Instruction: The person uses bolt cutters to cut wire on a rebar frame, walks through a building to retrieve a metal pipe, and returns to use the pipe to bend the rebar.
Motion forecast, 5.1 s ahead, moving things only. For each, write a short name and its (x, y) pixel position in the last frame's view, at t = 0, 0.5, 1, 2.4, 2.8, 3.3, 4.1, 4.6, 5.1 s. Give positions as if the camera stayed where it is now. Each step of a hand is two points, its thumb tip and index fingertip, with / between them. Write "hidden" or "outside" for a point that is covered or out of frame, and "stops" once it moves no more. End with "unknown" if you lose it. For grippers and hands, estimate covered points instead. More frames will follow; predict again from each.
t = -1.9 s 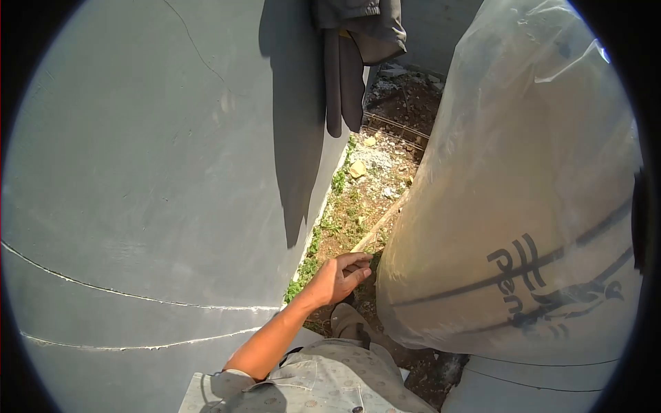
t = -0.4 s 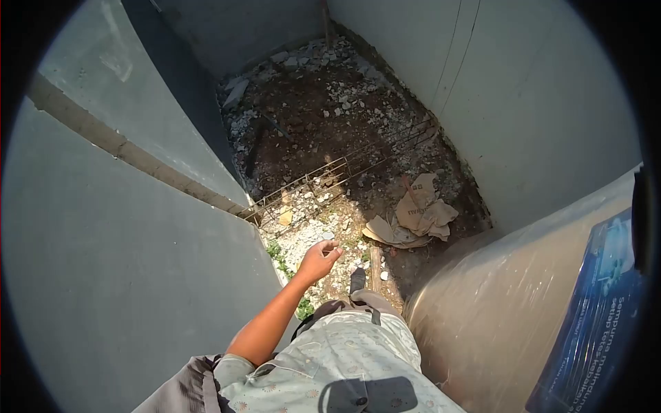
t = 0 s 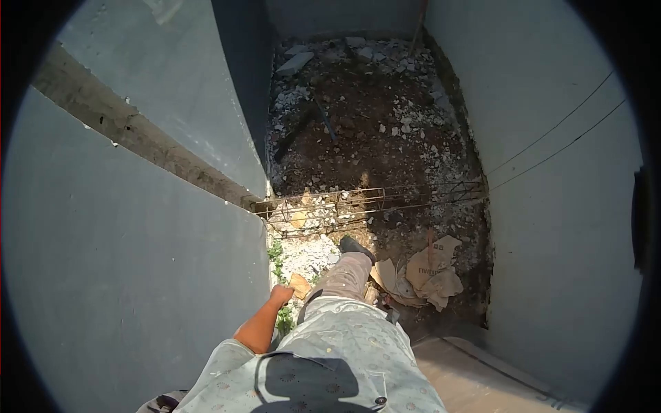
rebar bending tool with shiny metal pipe handle: hidden hidden (392, 132) (325, 84) (301, 121) (295, 175) (298, 190) (301, 195) (306, 207)
left hand: (293, 287)/(289, 293) (321, 201)/(322, 204) (321, 269)/(321, 272) (380, 94)/(388, 95) (373, 137)/(377, 142) (356, 190)/(346, 202) (360, 197)/(351, 203) stops
right hand: (406, 316)/(408, 321) (422, 224)/(427, 229) (406, 148)/(410, 149) (332, 80)/(330, 87) (303, 127)/(300, 130) (300, 176)/(296, 175) (301, 192)/(299, 192) (305, 196)/(300, 196) (309, 211)/(303, 211)

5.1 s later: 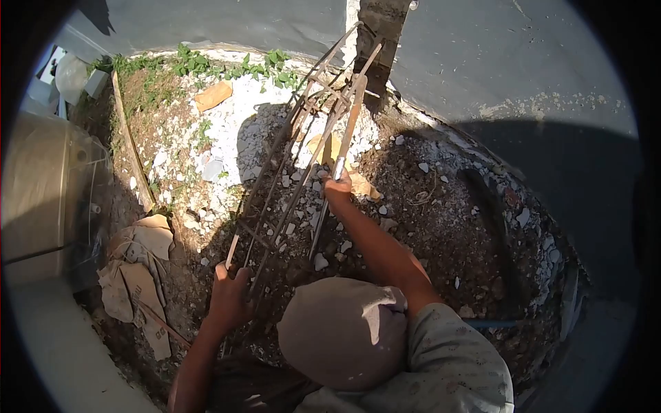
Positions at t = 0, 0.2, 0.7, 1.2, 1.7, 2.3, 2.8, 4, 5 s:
rebar bending tool with shiny metal pipe handle: (337, 173) (330, 172) (323, 171) (321, 171) (327, 173) (330, 167) (347, 177) (346, 176) (336, 184)
left hand: (249, 298)/(247, 274) (250, 298)/(249, 274) (249, 299)/(247, 274) (273, 288)/(263, 274) (316, 223)/(299, 199) (335, 168)/(323, 167) (348, 175)/(339, 178) (348, 182)/(338, 174) (280, 217)/(288, 201)
right hand: (325, 175)/(331, 164) (316, 175)/(324, 168) (312, 171)/(319, 169) (313, 172)/(323, 166) (307, 178)/(319, 173) (318, 172)/(323, 171) (328, 183)/(342, 178) (323, 185)/(348, 174) (312, 206)/(314, 215)

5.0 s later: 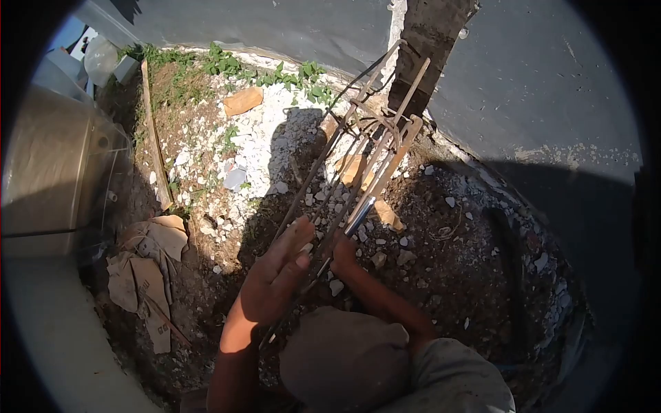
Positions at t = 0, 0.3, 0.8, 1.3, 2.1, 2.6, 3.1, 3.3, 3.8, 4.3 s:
rebar bending tool with shiny metal pipe handle: (360, 211) (362, 215) (366, 218) (368, 224) (362, 224) (361, 216) (368, 233) (368, 228) (369, 216) (379, 226)
left hand: (302, 256)/(311, 235) (324, 319)/(312, 300) (335, 290)/(325, 292) (326, 310)/(325, 312) (320, 300)/(315, 302) (309, 313)/(297, 308) (317, 315)/(323, 323) (311, 313)/(321, 321) (304, 317)/(296, 330) (323, 329)/(325, 340)
right hand: (333, 230)/(334, 240) (335, 231)/(339, 240) (335, 242)/(339, 252) (336, 249)/(344, 260) (335, 238)/(322, 241) (323, 232)/(313, 237) (368, 221)/(356, 228) (371, 221)/(354, 225) (357, 202)/(338, 208) (363, 217)/(347, 217)

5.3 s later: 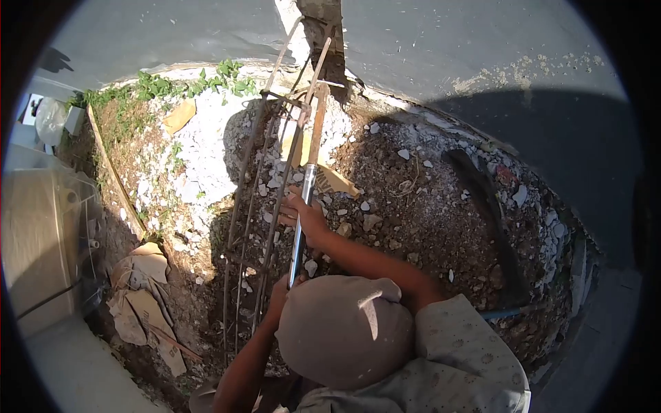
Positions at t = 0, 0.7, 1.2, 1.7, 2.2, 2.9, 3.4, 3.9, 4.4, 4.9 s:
rebar bending tool with shiny metal pipe handle: (308, 189) (321, 190) (339, 211) (339, 219) (342, 247) outside hidden outside outside outside
left hand: (302, 279)/(303, 286) (274, 277)/(231, 250) (267, 294)/(223, 256) (262, 291)/(226, 252) (258, 302)/(215, 263) (159, 411)/(163, 391) (83, 353)/(97, 328) (64, 267)/(77, 248) (66, 260)/(78, 250) (75, 267)/(85, 254)
right hand: (293, 195)/(291, 192) (304, 206)/(313, 212) (323, 225)/(330, 237) (323, 232)/(328, 243) (339, 217)/(342, 232) unknown

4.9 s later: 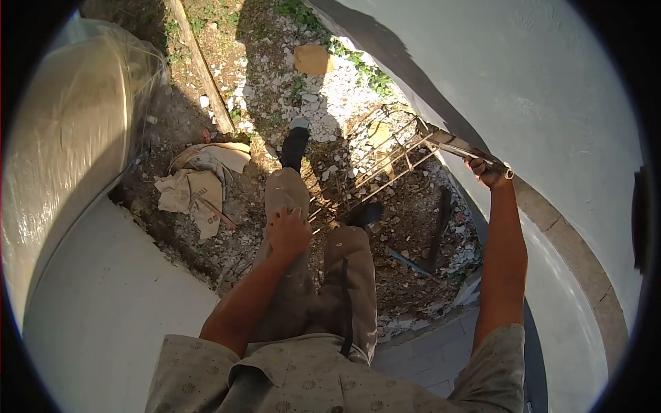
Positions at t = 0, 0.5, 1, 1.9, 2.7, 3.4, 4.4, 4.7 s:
rebar bending tool with shiny metal pipe handle: (463, 154) (439, 183) (455, 173) (469, 157) (457, 165) (433, 197) (427, 176) (438, 184)
left hand: (305, 224)/(297, 210) (303, 227)/(296, 212) (301, 227)/(293, 214) (297, 225)/(290, 212) (297, 228)/(290, 214) (300, 232)/(293, 217) (414, 186)/(406, 186) (422, 192)/(416, 190)
right hand: (475, 148)/(472, 156) (444, 184)/(440, 191) (460, 178)/(460, 183) (487, 169)/(492, 165) (475, 185)/(483, 178) (434, 222)/(435, 218) (407, 197)/(416, 193) (428, 204)/(431, 196)

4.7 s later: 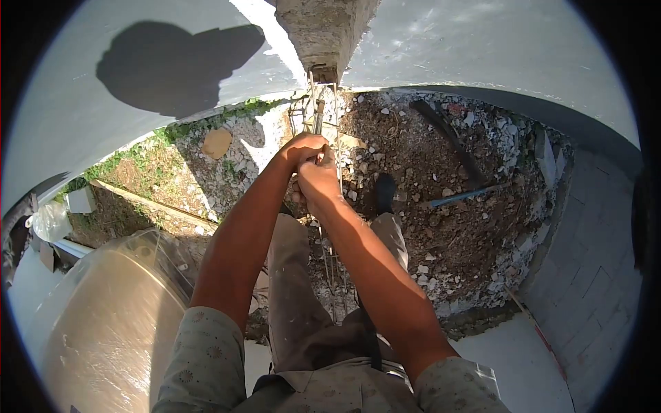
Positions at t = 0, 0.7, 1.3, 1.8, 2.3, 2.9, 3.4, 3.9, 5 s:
rebar bending tool with shiny metal pipe handle: (318, 129) (322, 152) (327, 152) (314, 149) (338, 158) (347, 196) (326, 159) (302, 118) (271, 145)
left hand: (326, 149)/(326, 151) (328, 180)/(324, 181) (335, 177)/(332, 180) (316, 158)/(314, 164) (319, 156)/(323, 162) (314, 141)/(322, 137) (326, 140)/(334, 136) (329, 143)/(329, 138) (311, 151)/(317, 149)
right hand: (302, 165)/(318, 148) (315, 200)/(336, 178) (329, 202)/(343, 178) (297, 194)/(319, 164) (341, 201)/(335, 180) (366, 210)/(355, 200) (357, 158)/(351, 164) (326, 94)/(329, 113) (287, 145)/(290, 160)

